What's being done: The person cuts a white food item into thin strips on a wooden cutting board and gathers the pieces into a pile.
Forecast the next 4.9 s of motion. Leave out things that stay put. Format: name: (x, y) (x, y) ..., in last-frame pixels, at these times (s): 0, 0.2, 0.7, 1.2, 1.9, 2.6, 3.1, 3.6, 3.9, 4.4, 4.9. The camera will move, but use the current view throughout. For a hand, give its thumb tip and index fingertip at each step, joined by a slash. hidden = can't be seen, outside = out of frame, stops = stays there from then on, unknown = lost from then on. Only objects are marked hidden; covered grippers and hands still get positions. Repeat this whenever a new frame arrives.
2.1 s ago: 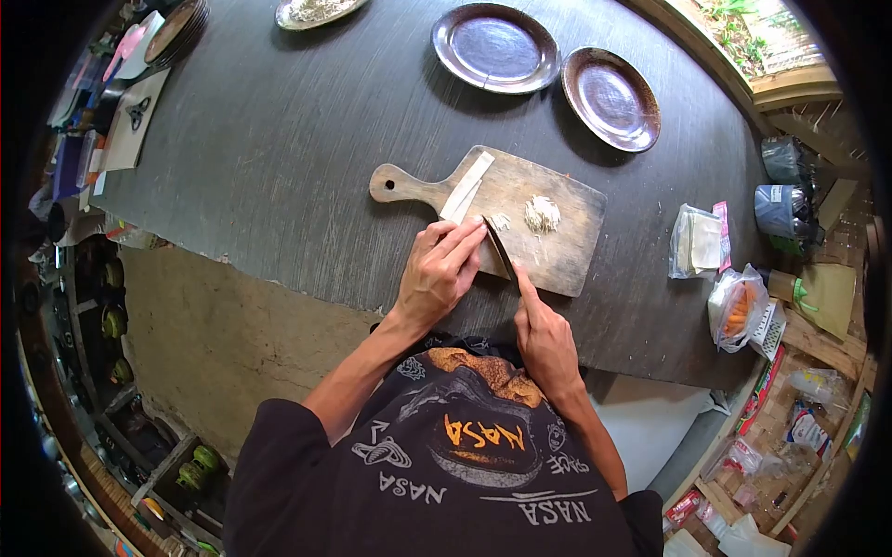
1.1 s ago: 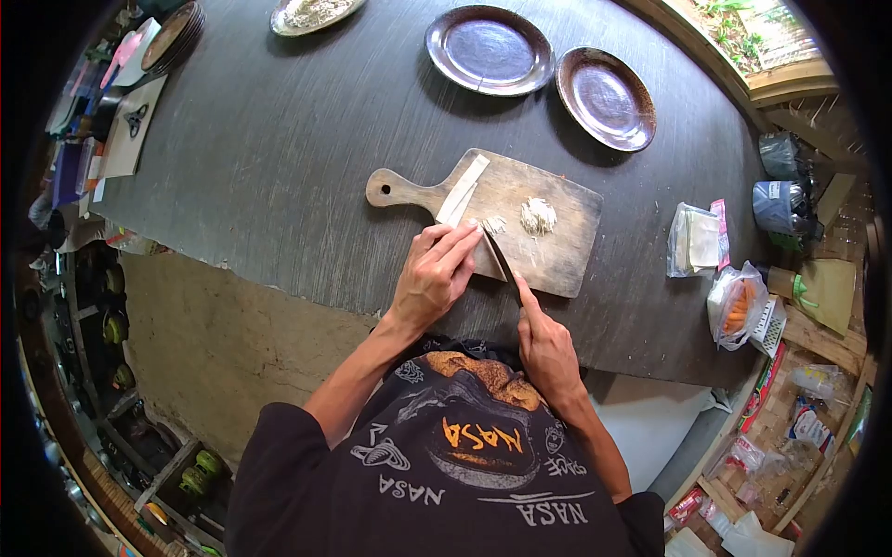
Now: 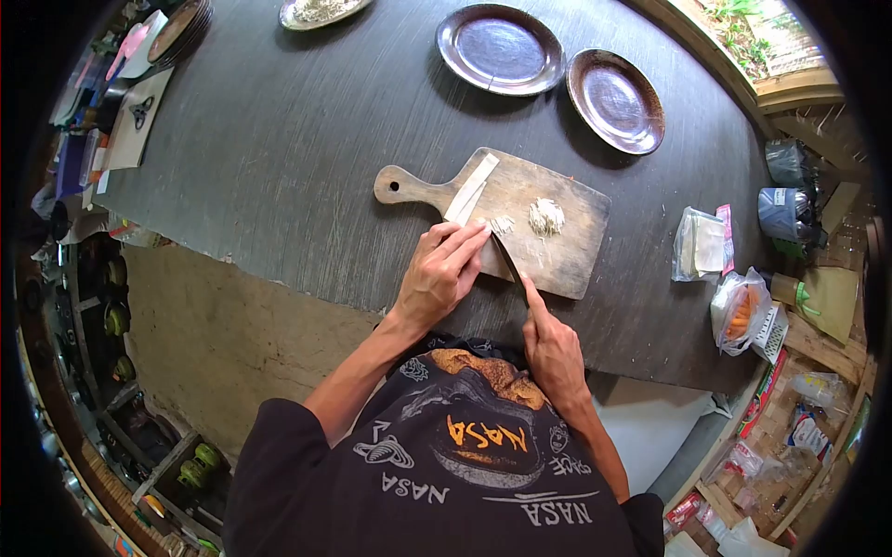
dark-bladed kitchen knife: (510, 266) (509, 265) (512, 268) (508, 259) (511, 266) (507, 264) (508, 267) (506, 264) (506, 264) (508, 267) (534, 254)
small bunch of thin white food slivers: (503, 223) (503, 223) (503, 223) (503, 223) (503, 223) (503, 223) (503, 223) (503, 223) (503, 223) (503, 223) (533, 217)
right hand: (528, 317)/(527, 269) (525, 314)/(525, 267) (528, 319)/(527, 270) (522, 309)/(521, 261) (525, 318)/(526, 267) (523, 319)/(524, 268) (525, 321)/(526, 270) (522, 317)/(522, 267) (521, 316)/(522, 267) (525, 321)/(525, 270) (542, 303)/(550, 256)

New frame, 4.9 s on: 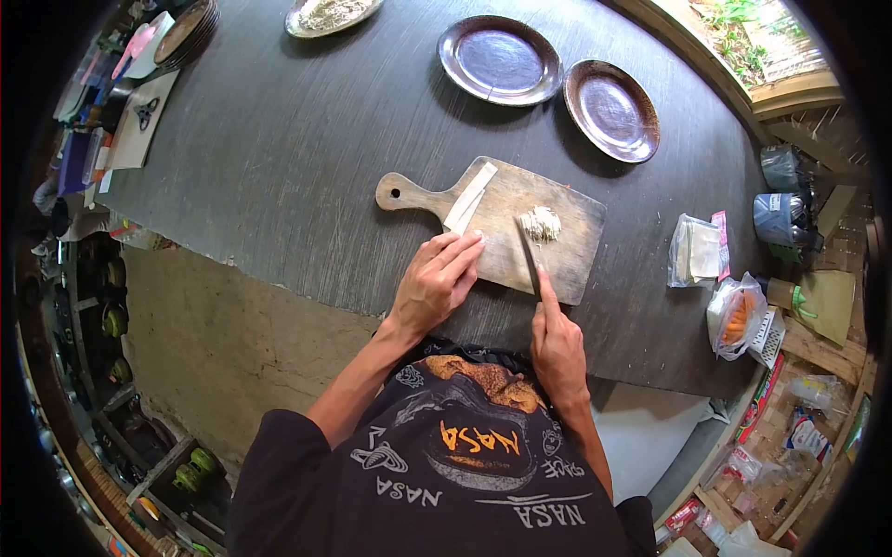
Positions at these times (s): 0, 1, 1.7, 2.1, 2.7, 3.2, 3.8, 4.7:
dark-bladed kitchen knife: (531, 260) (513, 264) (510, 262) (514, 268) (516, 270) (511, 264) (513, 267) (526, 266)
right hand: (539, 308)/(547, 263) (530, 307)/(529, 264) (528, 309)/(525, 266) (532, 321)/(532, 272) (534, 323)/(533, 275) (528, 316)/(527, 268) (531, 319)/(531, 270) (543, 303)/(542, 276)

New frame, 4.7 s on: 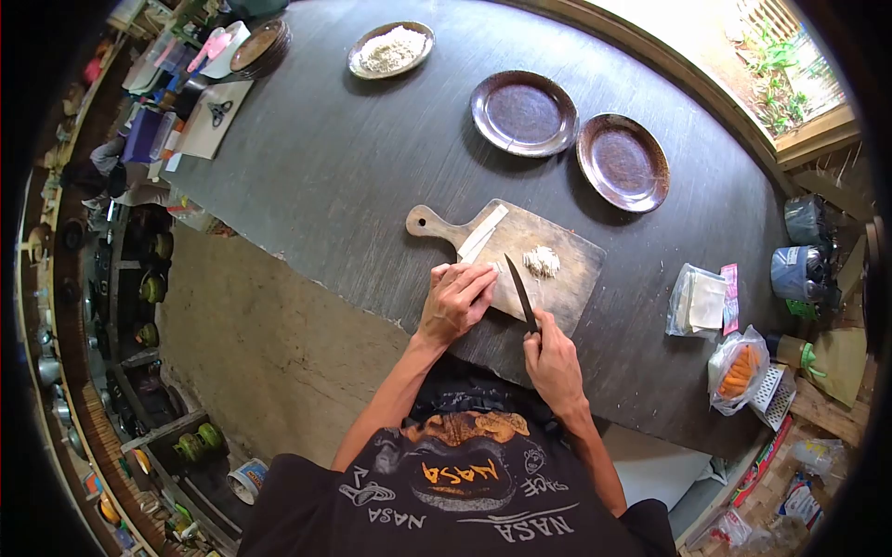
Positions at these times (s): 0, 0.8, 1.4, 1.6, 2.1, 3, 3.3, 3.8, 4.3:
right hand: (534, 331)/(535, 306) (523, 321)/(526, 287) (522, 335)/(523, 296) (526, 341)/(527, 301) (520, 332)/(523, 293) (522, 340)/(525, 300) (517, 331)/(520, 291) stops

